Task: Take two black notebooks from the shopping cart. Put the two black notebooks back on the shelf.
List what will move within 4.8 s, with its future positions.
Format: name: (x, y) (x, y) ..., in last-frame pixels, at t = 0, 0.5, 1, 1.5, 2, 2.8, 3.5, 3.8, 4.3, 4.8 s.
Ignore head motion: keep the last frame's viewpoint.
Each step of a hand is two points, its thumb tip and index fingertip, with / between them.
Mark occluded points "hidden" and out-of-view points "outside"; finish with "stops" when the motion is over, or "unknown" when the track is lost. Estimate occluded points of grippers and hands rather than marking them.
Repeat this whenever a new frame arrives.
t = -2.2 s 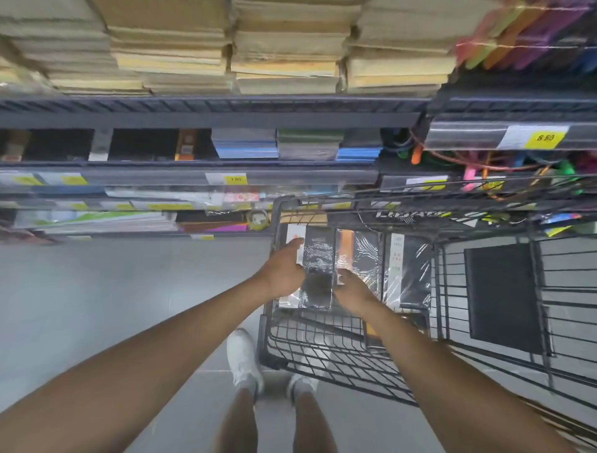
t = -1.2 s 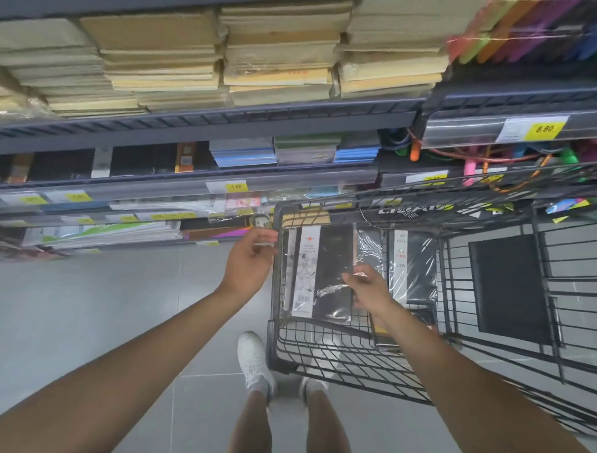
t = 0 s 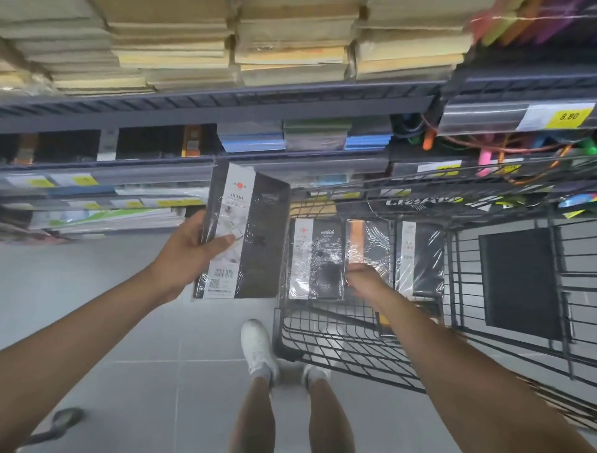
black notebook with white band: (243, 232) (241, 230) (239, 229) (241, 231) (216, 193) hidden hidden hidden hidden outside
black notebook with white band: (316, 259) (310, 254) (305, 250) (316, 259) outside hidden hidden hidden hidden hidden
left hand: (233, 238)/(236, 219) (228, 238)/(229, 221) (227, 238)/(229, 221) (227, 238)/(230, 213) (177, 208)/(189, 158) unknown
right hand: (345, 277)/(343, 269) (324, 267)/(330, 272) (326, 264)/(335, 264) (348, 262)/(360, 258) (435, 285)/(434, 261) unknown

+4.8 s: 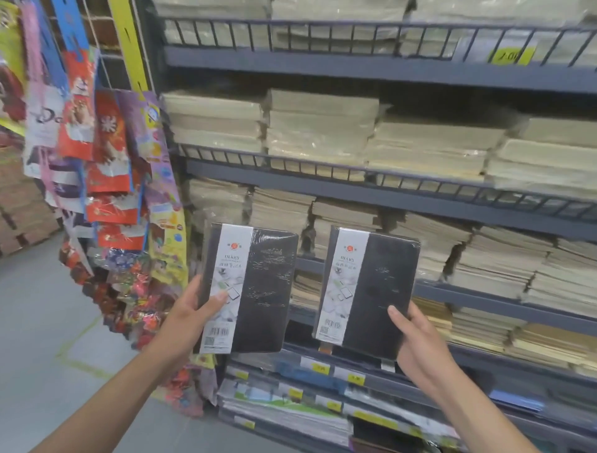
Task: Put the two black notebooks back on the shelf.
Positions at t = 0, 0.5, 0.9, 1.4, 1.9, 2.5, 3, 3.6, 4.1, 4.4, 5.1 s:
black notebook with white band: (248, 289) (242, 353) (241, 378) (231, 394) (220, 406) (220, 409) (221, 406) (250, 378) (277, 344) (284, 335) (285, 338)
black notebook with white band: (368, 292) (342, 347) (326, 376) (310, 376) (295, 329) (281, 344) (286, 333) (279, 358) hidden hidden hidden
left hand: (227, 293)/(227, 269) (234, 363)/(230, 333) (231, 382)/(232, 359) (224, 385)/(225, 376) (212, 399)/(218, 378) (210, 407)/(220, 379) (211, 400)/(219, 377) (239, 368)/(245, 365) (266, 335)/(269, 340) (271, 327)/(271, 325) (276, 347)/(280, 333)
right hand: (390, 308)/(384, 290) (355, 364)/(352, 345) (336, 390)/(335, 373) (324, 372)/(328, 359) (307, 326)/(313, 320) (282, 357)/(285, 341) (295, 342)/(287, 334) (274, 387)/(276, 369) (285, 396)/(295, 365) (310, 381)/(319, 355) (313, 382)/(319, 357)

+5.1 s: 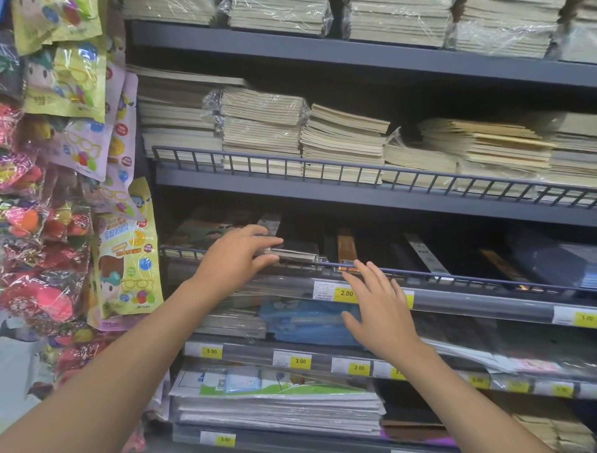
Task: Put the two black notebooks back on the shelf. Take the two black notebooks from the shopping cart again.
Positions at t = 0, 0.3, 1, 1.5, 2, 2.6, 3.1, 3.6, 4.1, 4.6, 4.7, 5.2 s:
black notebook with white band: (291, 237) (297, 234) (298, 226) (298, 226) (298, 226) hidden hidden hidden hidden hidden hidden hidden
left hand: (278, 255)/(281, 238) (278, 246)/(287, 234) (282, 260)/(278, 229) (324, 198)/(312, 154) outside unknown
right hand: (342, 309)/(345, 270) (342, 309)/(345, 272) (349, 306)/(344, 275) (427, 209)/(415, 166) outside unknown

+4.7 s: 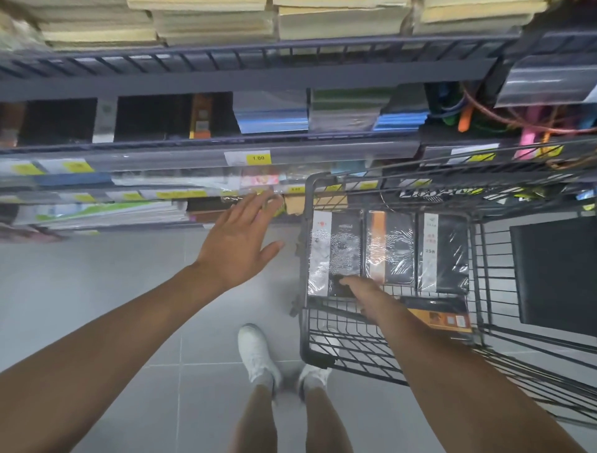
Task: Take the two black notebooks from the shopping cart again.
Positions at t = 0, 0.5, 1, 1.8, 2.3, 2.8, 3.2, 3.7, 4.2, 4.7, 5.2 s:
black notebook with white band: (334, 254) (335, 249) (388, 234) (278, 215) (261, 221) (262, 220) (271, 224) (305, 192) (165, 182) outside outside
black notebook with white band: hidden hidden (340, 250) (340, 250) (336, 249) (329, 246) (367, 251) (533, 238) hidden hidden hidden
left hand: (280, 241)/(276, 200) (295, 242)/(293, 200) (336, 208)/(323, 183) (274, 214)/(278, 188) (250, 221)/(257, 198) (252, 224)/(260, 199) (262, 234)/(269, 205) (287, 208)/(296, 169) (24, 225)/(31, 142) unknown
right hand: (344, 282)/(344, 288) (342, 269)/(355, 270) (425, 277)/(430, 256) (374, 265)/(370, 265) (342, 282)/(343, 283) (325, 264)/(335, 260) (365, 271)/(371, 263) (484, 257)/(484, 243) (500, 214)/(493, 161) unknown

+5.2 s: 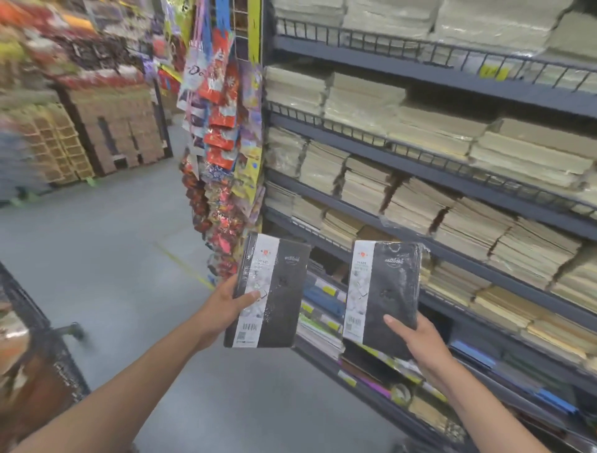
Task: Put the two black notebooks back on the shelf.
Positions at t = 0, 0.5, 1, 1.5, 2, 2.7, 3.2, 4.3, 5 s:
black notebook with white band: (268, 290) (254, 241) (257, 205) (258, 198) (270, 236) (277, 267) (291, 264) (298, 258) (304, 255)
black notebook with white band: (382, 298) (347, 246) (329, 223) (324, 225) (328, 251) (326, 283) (325, 288) (322, 293) (325, 294)
left hand: (258, 294)/(261, 278) (245, 244)/(246, 231) (251, 210)/(253, 198) (251, 202)/(256, 191) (262, 236)/(266, 226) (271, 259)/(277, 255) (284, 261)/(291, 259) (290, 264)/(293, 253) (295, 259)/(296, 249)
right hand: (383, 314)/(386, 300) (349, 256)/(355, 246) (330, 234)/(337, 222) (321, 236)/(329, 227) (323, 264)/(328, 256) (320, 295)/(325, 288) (316, 298)/(328, 293) (313, 302)/(328, 296) (320, 305)/(326, 298)

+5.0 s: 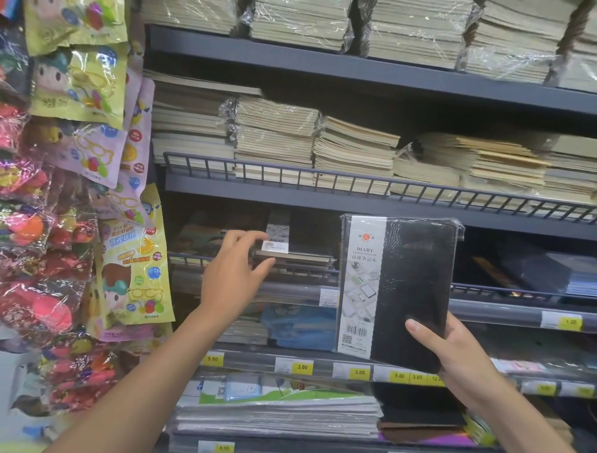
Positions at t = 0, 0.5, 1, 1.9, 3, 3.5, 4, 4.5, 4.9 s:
black notebook with white band: (299, 234) (288, 231) hidden hidden hidden hidden hidden hidden hidden
black notebook with white band: (397, 291) (321, 305) (303, 241) (300, 234) (475, 51) (475, 51) (475, 51) hidden hidden
left hand: (276, 257)/(270, 235) (281, 393)/(272, 303) (262, 258)/(259, 237) (267, 258)/(257, 244) (298, 163)/(271, 136) outside unknown
right hand: (410, 322)/(401, 302) (341, 310)/(332, 305) (324, 229)/(327, 238) (326, 265)/(343, 241) (388, 168)/(392, 151) outside unknown

